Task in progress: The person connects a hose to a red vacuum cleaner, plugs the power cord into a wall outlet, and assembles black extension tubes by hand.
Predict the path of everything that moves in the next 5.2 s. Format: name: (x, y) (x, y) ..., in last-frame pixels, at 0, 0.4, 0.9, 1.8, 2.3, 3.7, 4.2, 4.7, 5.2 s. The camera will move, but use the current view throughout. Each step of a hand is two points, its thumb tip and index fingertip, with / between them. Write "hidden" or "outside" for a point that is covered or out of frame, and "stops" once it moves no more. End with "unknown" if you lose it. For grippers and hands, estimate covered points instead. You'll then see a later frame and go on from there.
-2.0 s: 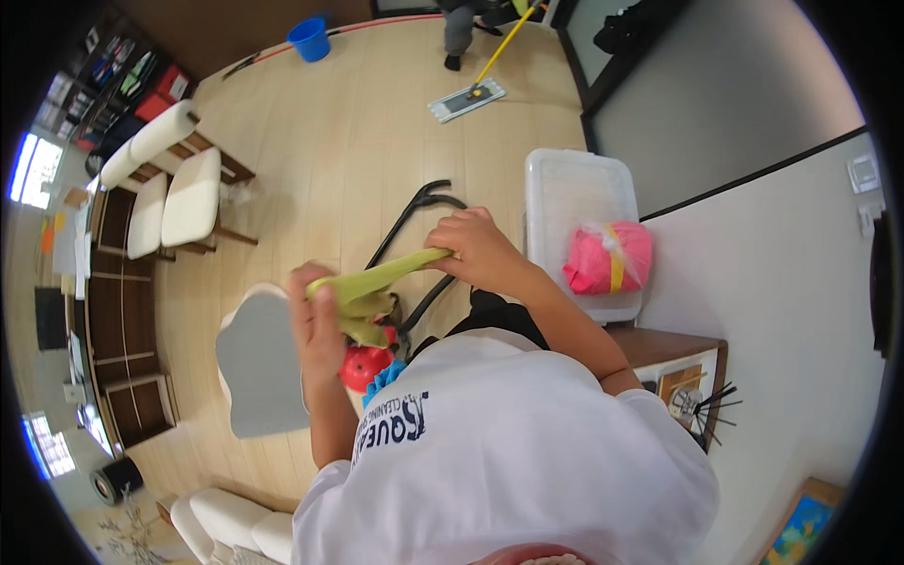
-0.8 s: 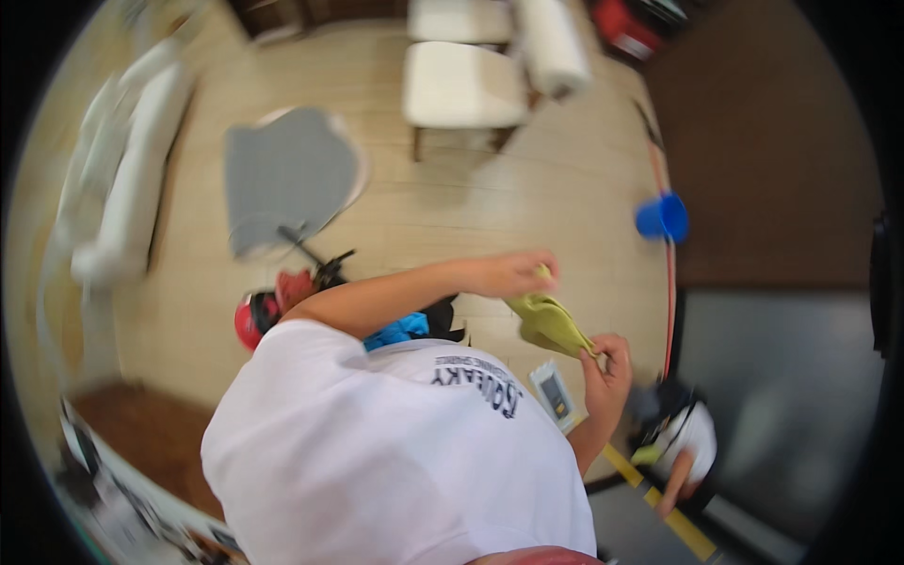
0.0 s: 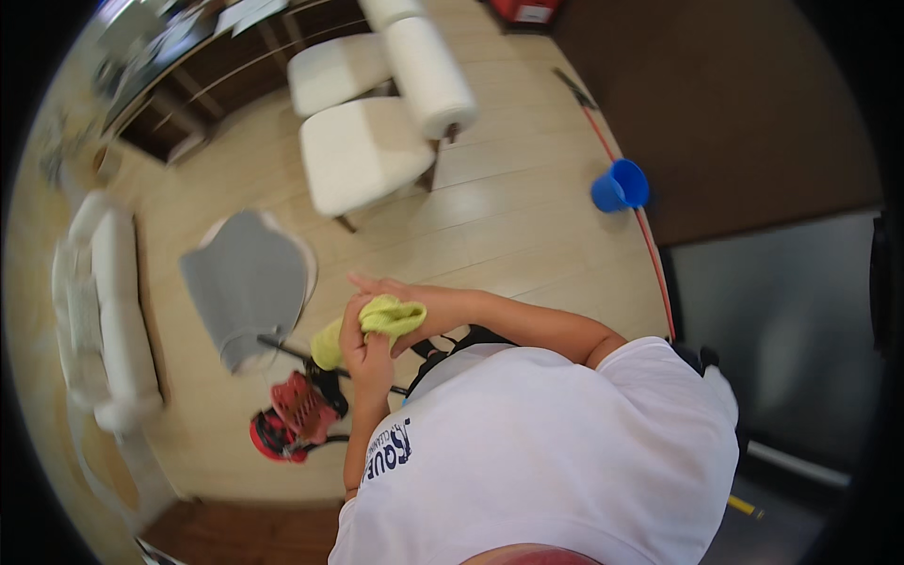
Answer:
yellow-green cloth: (379, 322) (522, 206) (620, 153) (627, 175) stops
black extension tube: (287, 349) (287, 349) (287, 349) (287, 349) (287, 349) (287, 349) (316, 367) (306, 344) (315, 359)
white power cord with plug: hidden hidden hidden hidden hidden (269, 334) (269, 334) (266, 333) (203, 364)
left hand: (386, 321)/(381, 301) (592, 141)/(591, 141) (647, 99)/(645, 88) (629, 184)/(625, 177) (586, 246)/(574, 267) (327, 408)/(325, 414) (333, 365)/(333, 375) (344, 359)/(336, 370) (344, 383)/(342, 394)
right hand: (400, 357)/(355, 278) (584, 220)/(577, 188) (674, 138)/(669, 138) (648, 208)/(647, 205) (613, 195)/(608, 194) (282, 344)/(283, 340) (289, 328)/(283, 326) (279, 329)/(275, 324) (206, 355)/(203, 351)

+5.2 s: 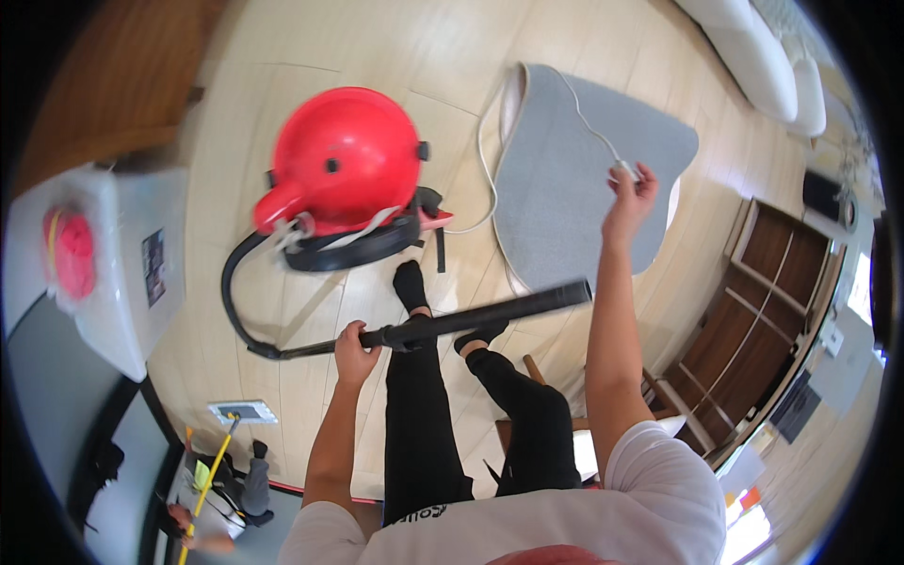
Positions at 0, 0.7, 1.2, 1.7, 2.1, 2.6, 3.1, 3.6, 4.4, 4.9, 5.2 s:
black extension tube: (438, 326) (436, 153) (364, 216) (192, 361) (227, 436) (268, 451) (282, 478) (190, 449) (196, 464) (234, 447) (248, 457)
white power cord with plug: (626, 171) hidden hidden hidden hidden hidden (39, 185) (95, 224) (163, 441) (214, 429) (228, 442)
clear storage box with pink bundle: (102, 261) (102, 261) (102, 261) (102, 261) (102, 261) (102, 261) (102, 261) (102, 261) (102, 261) (124, 241) (126, 262)
left hand: (376, 342)/(362, 325) (396, 255)/(364, 207) (342, 332)/(319, 297) (261, 439)/(242, 418) (236, 441)/(239, 434) (269, 424)/(274, 425) (266, 431)/(274, 433) (188, 424)/(194, 425) (194, 445)/(198, 442) (251, 443)/(255, 439) (262, 444)/(266, 441)

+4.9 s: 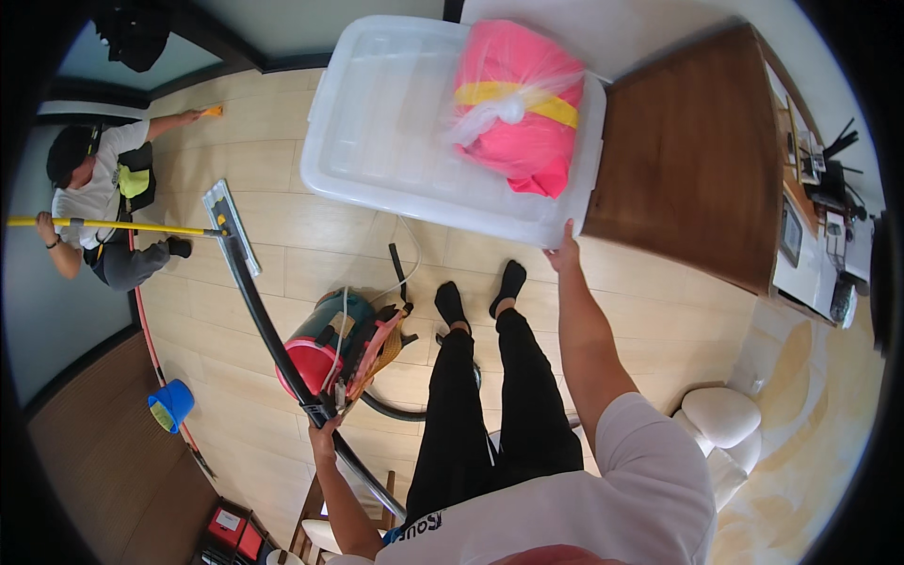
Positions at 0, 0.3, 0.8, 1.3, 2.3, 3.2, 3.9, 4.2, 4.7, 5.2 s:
black extension tube: (297, 384) (293, 398) (289, 407) (290, 414) (283, 418) (296, 411) (291, 426) (293, 434) (363, 444) (331, 416)
white power cord with plug: (329, 381) (320, 394) (315, 407) (316, 412) (319, 408) (326, 399) (326, 412) (323, 413) (406, 445) hidden
clear storage box with pink bundle: (452, 130) (435, 147) (425, 175) (456, 227) (539, 302) (560, 325) stops
left hand: (337, 417)/(331, 409) (335, 420)/(330, 414) (324, 429)/(320, 426) (320, 437)/(314, 430) (316, 433)/(309, 426) (324, 428)/(315, 424) (321, 428)/(316, 423) (325, 435)/(323, 429) (387, 460)/(380, 452) (348, 431)/(337, 423)
right hand: (568, 219)/(556, 226) (518, 257)/(500, 259) (467, 300)/(449, 300) (477, 361)/(457, 358) (603, 409)/(583, 406) (518, 423)/(523, 415) (483, 373)/(488, 360) (423, 407)/(416, 380) (410, 433)/(396, 423) (427, 380)/(418, 378)

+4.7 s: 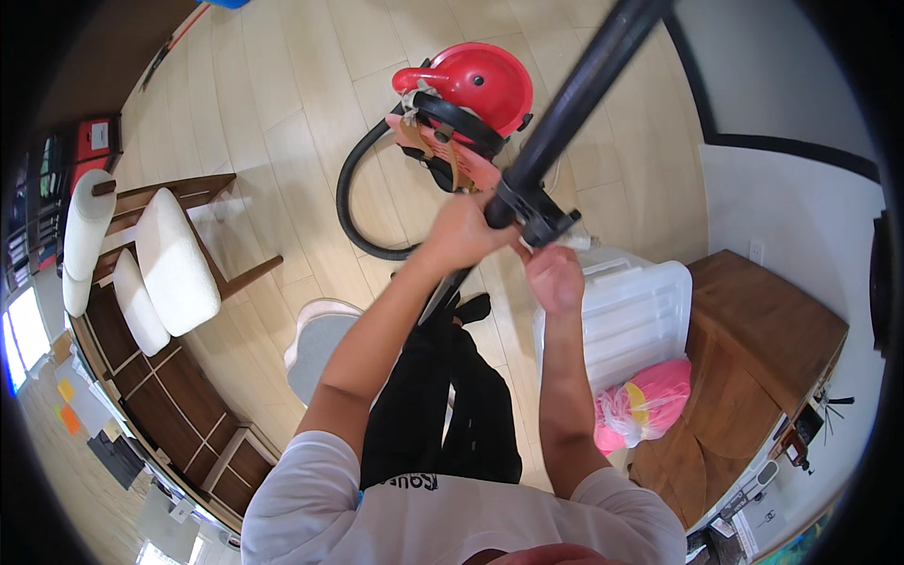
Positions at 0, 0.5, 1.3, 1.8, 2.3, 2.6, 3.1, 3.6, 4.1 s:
black extension tube: (520, 181) (519, 122) (507, 125) (368, 99) (477, 140) (393, 79) (374, 41) (578, 81) (727, 84)
red vacuum cleaner: (473, 102) (473, 102) (473, 102) (473, 102) (473, 102) (473, 102) (514, 95) (629, 113) (664, 128)
white power cord with plug: (576, 243) hidden hidden (304, 87) (412, 77) (320, 51) (274, 44) (486, 34) (698, 36)
black vacuum hose with handle: (403, 256) (403, 256) (406, 265) (448, 266) (367, 237) (354, 201) (311, 197) (465, 189) (651, 147)
left hand: (516, 228)/(499, 213) (494, 153)/(483, 135) (488, 159)/(484, 136) (369, 168)/(377, 152) (410, 220)/(432, 184) (341, 185)/(352, 158) (308, 158)/(320, 135) (540, 158)/(524, 127) (731, 128)/(715, 125)
right hand: (551, 241)/(538, 217) (451, 238)/(445, 227) (410, 273)/(405, 256) (450, 244)/(467, 216) (524, 146)/(458, 119) (446, 146)/(446, 109) (526, 118)/(531, 112) (655, 138)/(653, 131) (698, 161)/(701, 140)

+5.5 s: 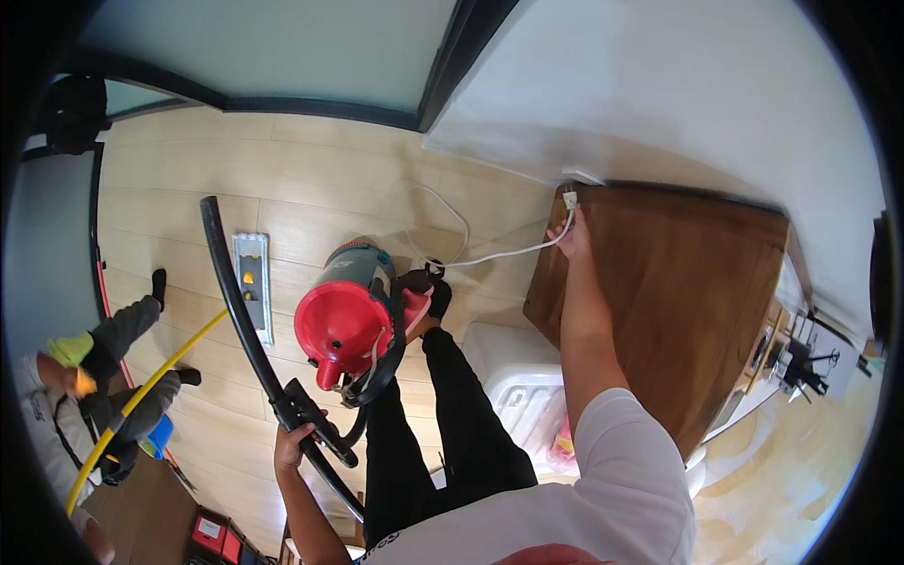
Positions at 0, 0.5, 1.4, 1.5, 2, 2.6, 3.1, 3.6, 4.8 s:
black extension tube: (271, 388) (278, 392) (286, 390) (286, 391) (294, 393) (295, 394) (300, 392) (299, 382) (254, 470)
white power cord with plug: (569, 202) (575, 198) (581, 196) (580, 196) (582, 194) (581, 195) (584, 190) stops
black vacuum hose with handle: (318, 421) (321, 416) (328, 411) (328, 412) (335, 414) (336, 416) (338, 412) (336, 419) (288, 487)
left hand: (313, 427)/(312, 408) (316, 420)/(313, 405) (325, 419)/(320, 408) (326, 419)/(321, 409) (333, 420)/(325, 409) (336, 423)/(328, 414) (337, 421)/(328, 409) (340, 427)/(331, 417) (286, 506)/(272, 478)
right hand: (574, 207)/(566, 208) (571, 198)/(576, 206) (575, 194)/(581, 205) (575, 194)/(581, 205) (576, 194)/(582, 204) (577, 194)/(583, 203) (578, 181)/(590, 190) (452, 279)/(446, 282) (284, 486)/(273, 471)

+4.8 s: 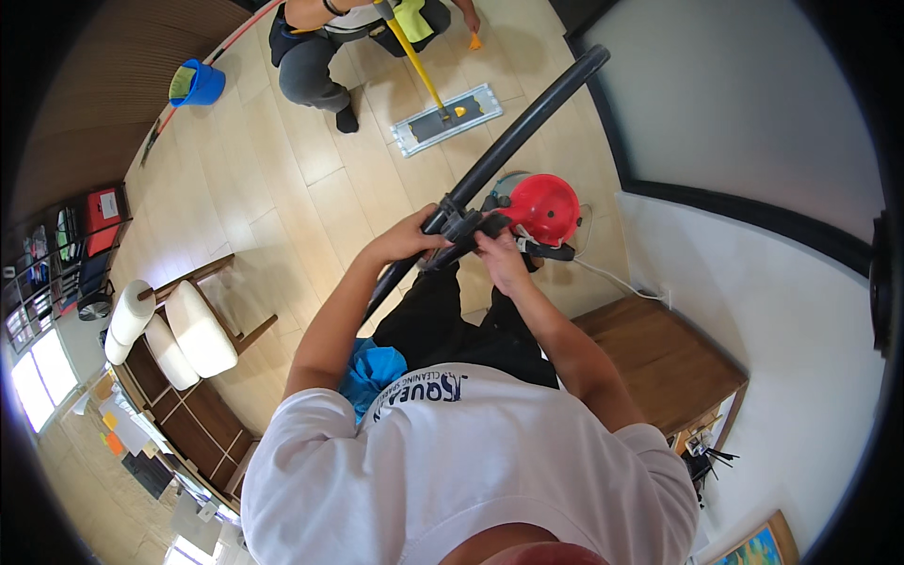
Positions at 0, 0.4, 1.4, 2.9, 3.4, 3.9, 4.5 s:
black extension tube: (459, 201) (399, 253) (402, 303) (260, 329) (252, 330) (247, 331) (244, 305)
black vacuum hose with handle: (473, 237) (534, 275) (405, 391) (265, 340) (267, 318) (285, 316) (279, 291)
left hand: (445, 245)/(445, 219) (348, 282)/(362, 268) (370, 304)/(376, 289) (252, 327)/(267, 323) (234, 315)/(251, 301) (235, 319)/(255, 311) (245, 309)/(254, 296)
right hand: (481, 235)/(483, 218) (558, 254)/(577, 203) (403, 394)/(419, 363) (248, 339)/(254, 321) (241, 302)/(259, 270) (296, 349)/(292, 293) (297, 326)/(301, 284)

